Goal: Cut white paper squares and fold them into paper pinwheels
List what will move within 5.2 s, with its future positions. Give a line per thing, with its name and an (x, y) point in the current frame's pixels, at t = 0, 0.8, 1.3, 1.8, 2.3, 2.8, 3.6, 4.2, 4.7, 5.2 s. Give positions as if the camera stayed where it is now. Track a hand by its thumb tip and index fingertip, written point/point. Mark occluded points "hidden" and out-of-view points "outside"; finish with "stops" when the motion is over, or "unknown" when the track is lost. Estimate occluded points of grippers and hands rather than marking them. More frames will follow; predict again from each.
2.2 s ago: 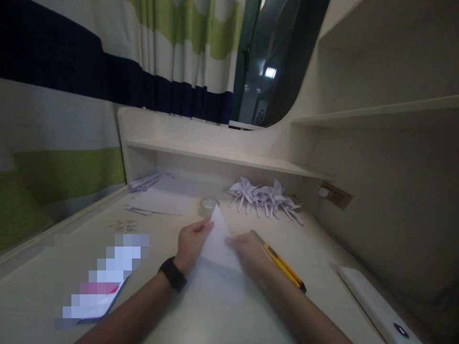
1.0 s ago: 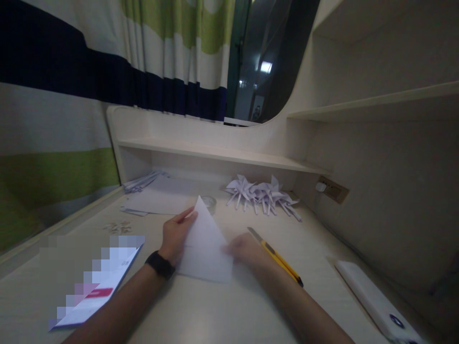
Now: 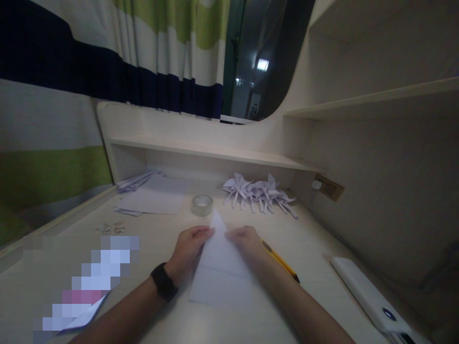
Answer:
folded white paper sheet: (219, 266) (225, 294) (211, 274) (202, 261) (224, 267) (236, 297) (244, 290) (241, 279) (240, 293) (228, 291)
left hand: (216, 230)/(216, 232) (219, 237)/(215, 247) (207, 225)/(203, 232) (197, 219)/(193, 223) (210, 224)/(209, 230) (218, 269)/(212, 276) (208, 268)/(202, 275) (214, 245)/(209, 255) (217, 258)/(218, 264) (209, 255)/(209, 261)
right hand: (225, 235)/(228, 243) (219, 246)/(219, 250) (223, 252)/(223, 254) (237, 261)/(235, 263) (226, 243)/(229, 248) (229, 275)/(230, 272) (238, 266)/(236, 264) (238, 258)/(236, 257) (228, 264)/(225, 264) (250, 265)/(246, 267)

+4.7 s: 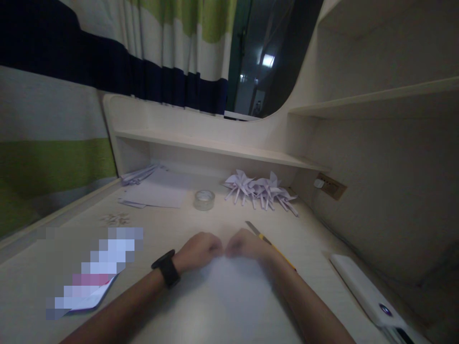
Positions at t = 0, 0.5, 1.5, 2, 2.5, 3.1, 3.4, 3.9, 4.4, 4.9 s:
folded white paper sheet: (240, 285) (229, 282) (239, 275) (245, 255) (237, 277) (231, 273) (231, 270) (230, 257) (246, 251) (234, 272)
left hand: (219, 251)/(219, 257) (211, 247)/(210, 253) (207, 250)/(206, 257) (206, 221)/(203, 230) (212, 248)/(211, 251) (208, 243)/(204, 247) (211, 240)/(205, 246) (207, 231)/(203, 235) (199, 243)/(194, 251) (225, 247)/(223, 250)
right hand: (229, 257)/(226, 256) (250, 259)/(247, 261) (235, 248)/(232, 253) (244, 235)/(244, 240) (234, 251)/(233, 254) (260, 251)/(259, 255) (248, 245)/(247, 249) (247, 240)/(248, 241) (255, 226)/(257, 229) (244, 238)/(246, 239)

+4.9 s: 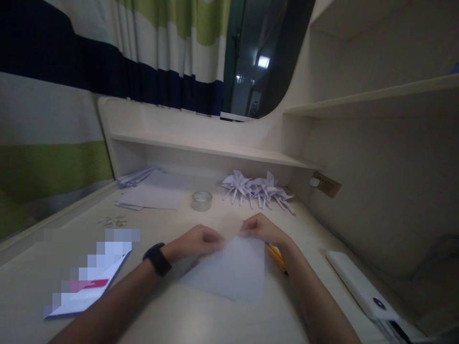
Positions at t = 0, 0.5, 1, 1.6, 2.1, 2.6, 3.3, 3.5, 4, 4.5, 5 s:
folded white paper sheet: (231, 270) (223, 218) (225, 226) (226, 244) (227, 248) (227, 250) (230, 255) (229, 239) (216, 239) (214, 247) (215, 247)
left hand: (222, 246)/(220, 249) (214, 220)/(217, 224) (210, 218)/(212, 220) (208, 233)/(207, 239) (210, 238)/(209, 242) (210, 241)/(212, 243) (205, 234)/(211, 226) (205, 223)/(214, 221) (221, 238)/(224, 233) (217, 244)/(224, 239) (217, 243)/(223, 238)
right hand: (240, 236)/(242, 238) (244, 207)/(243, 205) (234, 224)/(233, 226) (236, 238)/(232, 237) (236, 241)/(232, 237) (235, 243)/(229, 239) (234, 241)/(231, 235) (239, 233)/(235, 223) (233, 243)/(226, 228) (227, 246)/(221, 236) (225, 254)/(219, 242)

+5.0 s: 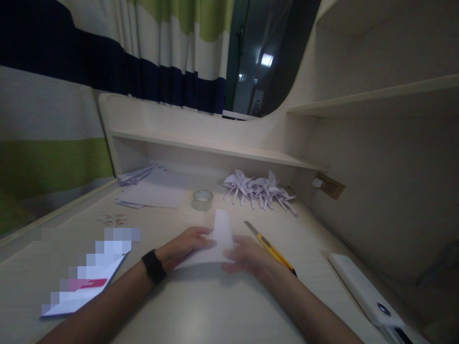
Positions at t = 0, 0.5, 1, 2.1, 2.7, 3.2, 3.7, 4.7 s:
folded white paper sheet: (215, 247) (215, 249) (216, 251) (231, 278) (238, 284) (242, 297) (242, 295) (217, 208)
left hand: (217, 245)/(224, 239) (217, 248)/(220, 240) (218, 245)/(217, 249) (220, 259)/(208, 270) (210, 260)/(201, 270) (199, 269)/(188, 281) unknown
right hand: (226, 256)/(219, 242) (225, 261)/(219, 243) (223, 259)/(218, 246) (237, 235)/(234, 231) (242, 255)/(240, 255) (225, 264)/(223, 264) (231, 262)/(228, 264) (252, 224)/(247, 215)

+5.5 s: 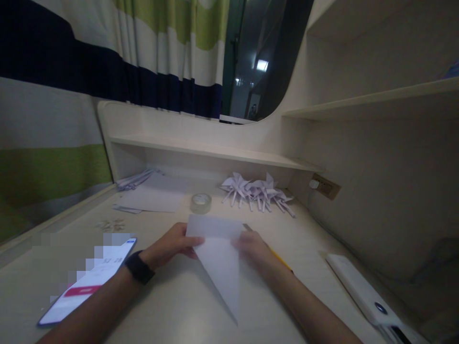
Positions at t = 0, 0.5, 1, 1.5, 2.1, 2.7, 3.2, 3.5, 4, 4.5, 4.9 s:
folded white paper sheet: (219, 253) (222, 262) (214, 244) (212, 243) (212, 249) (214, 256) (210, 262) (214, 265) (221, 260) (228, 254) (229, 254)
left hand: (205, 239)/(210, 234) (203, 240)/(208, 235) (215, 236)/(223, 240) (216, 252)/(220, 237) (215, 255)/(219, 244) (214, 270)/(219, 255) (218, 245)/(208, 251) (219, 250)/(209, 259) (219, 253)/(215, 263) (219, 257)/(224, 262) (222, 259)/(224, 264)
right hand: (233, 245)/(231, 246) (236, 248)/(231, 241) (231, 240)/(228, 233) (230, 241)/(224, 240) (226, 255)/(223, 256) (226, 257)/(227, 263) (222, 258)/(228, 263) (223, 252)/(232, 260) (234, 246)/(231, 244) (239, 246)/(236, 245) (240, 245)/(239, 245)

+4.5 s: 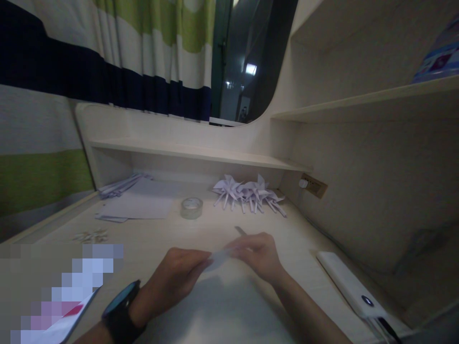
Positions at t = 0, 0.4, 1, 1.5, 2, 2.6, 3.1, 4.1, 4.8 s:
folded white paper sheet: (217, 259) (219, 260) (217, 270) (207, 288) (204, 285) (201, 282) (200, 277) (218, 305) (214, 300)
left hand: (209, 263)/(215, 267) (211, 266)/(214, 270) (215, 264)/(205, 279) (216, 255)/(205, 271) (215, 251)/(211, 266) (212, 250)/(208, 264) (209, 245)/(204, 258) (208, 265)/(206, 273) (207, 266)/(203, 274)
right hand: (228, 251)/(226, 250) (229, 249)/(228, 250) (230, 241)/(232, 246) (228, 234)/(227, 245) (221, 239)/(223, 250) (218, 243)/(221, 257) (214, 250)/(219, 264) (220, 280)/(220, 281) (218, 271)/(217, 270)

